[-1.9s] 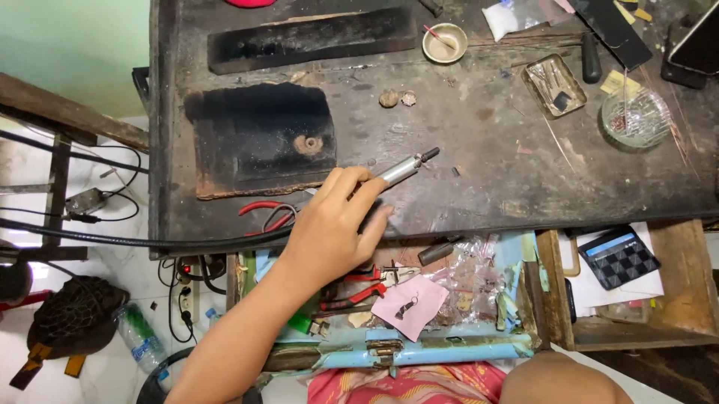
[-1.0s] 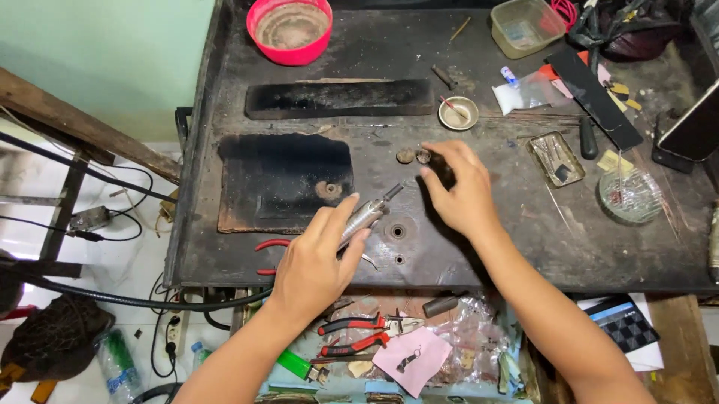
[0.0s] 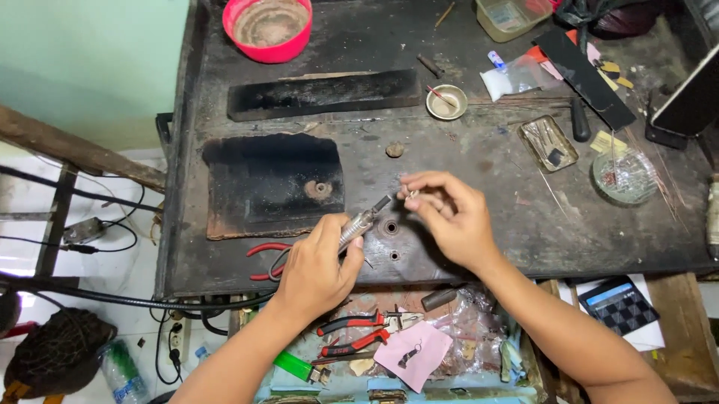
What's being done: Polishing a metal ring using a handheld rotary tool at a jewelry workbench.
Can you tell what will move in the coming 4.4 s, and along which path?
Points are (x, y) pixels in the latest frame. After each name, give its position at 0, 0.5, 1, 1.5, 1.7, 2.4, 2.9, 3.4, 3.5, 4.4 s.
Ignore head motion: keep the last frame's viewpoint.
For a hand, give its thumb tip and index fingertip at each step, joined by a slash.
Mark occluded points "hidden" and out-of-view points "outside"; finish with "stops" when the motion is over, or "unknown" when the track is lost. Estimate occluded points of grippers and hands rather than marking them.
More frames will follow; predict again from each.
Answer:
silver rotary tool handpiece: (352, 230) (354, 237) (360, 234) stops
ornate metal ring: (411, 192) (416, 205) (414, 204) (410, 209) stops
left hand: (357, 238)/(352, 224) (364, 249)/(356, 227) (368, 247)/(357, 234) (373, 248)/(360, 234) (372, 249)/(359, 234) (372, 249)/(359, 234) (373, 248)/(360, 234) (375, 249)/(362, 235) (374, 248)/(361, 234) (370, 249)/(356, 236)
right hand: (410, 198)/(411, 186) (408, 217)/(417, 190) (408, 215)/(412, 189) (403, 217)/(403, 195) (400, 218)/(400, 197) (406, 216)/(405, 195) stops

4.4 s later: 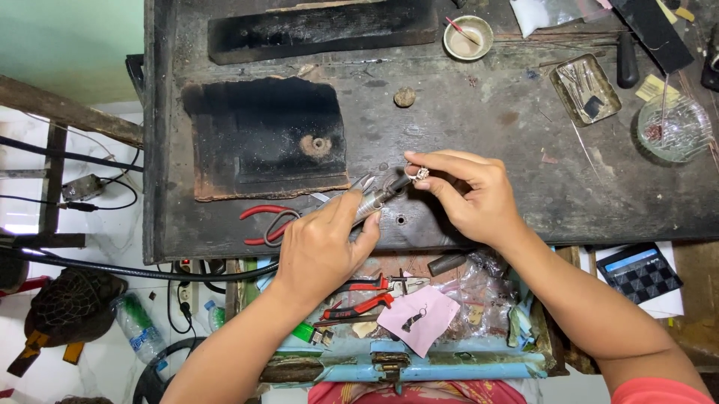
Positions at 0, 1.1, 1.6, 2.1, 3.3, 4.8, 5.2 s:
left hand: (374, 218)/(358, 203) (377, 220)/(360, 206) (376, 220)/(360, 206) (375, 220)/(359, 208) (375, 219)/(359, 204) (365, 210)/(350, 190) (370, 214)/(356, 191)
right hand: (414, 176)/(407, 158) (414, 180)/(400, 161) (414, 181)/(400, 164) (412, 181)/(401, 164) (413, 184)/(410, 163) (416, 180)/(409, 155) (419, 181)/(423, 160)

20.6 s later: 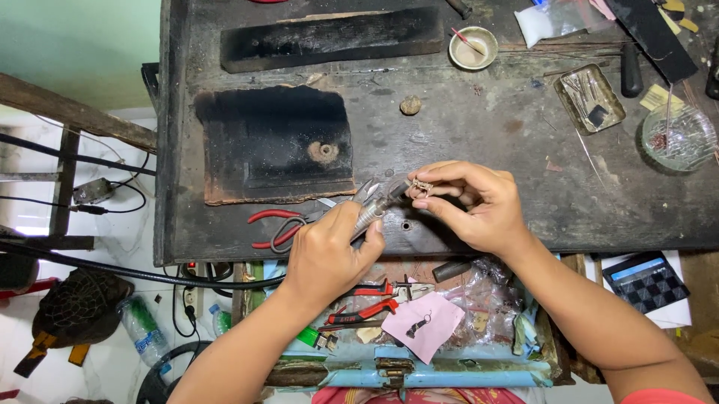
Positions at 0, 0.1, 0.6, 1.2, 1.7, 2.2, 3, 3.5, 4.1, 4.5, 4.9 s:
right hand: (418, 200)/(421, 180) (418, 200)/(422, 179) (419, 197)/(422, 176) (427, 176)/(418, 167) (420, 195)/(416, 170) (420, 195)/(416, 172) (423, 189)/(417, 162) (427, 184)/(420, 168) (423, 191)/(420, 174) stops

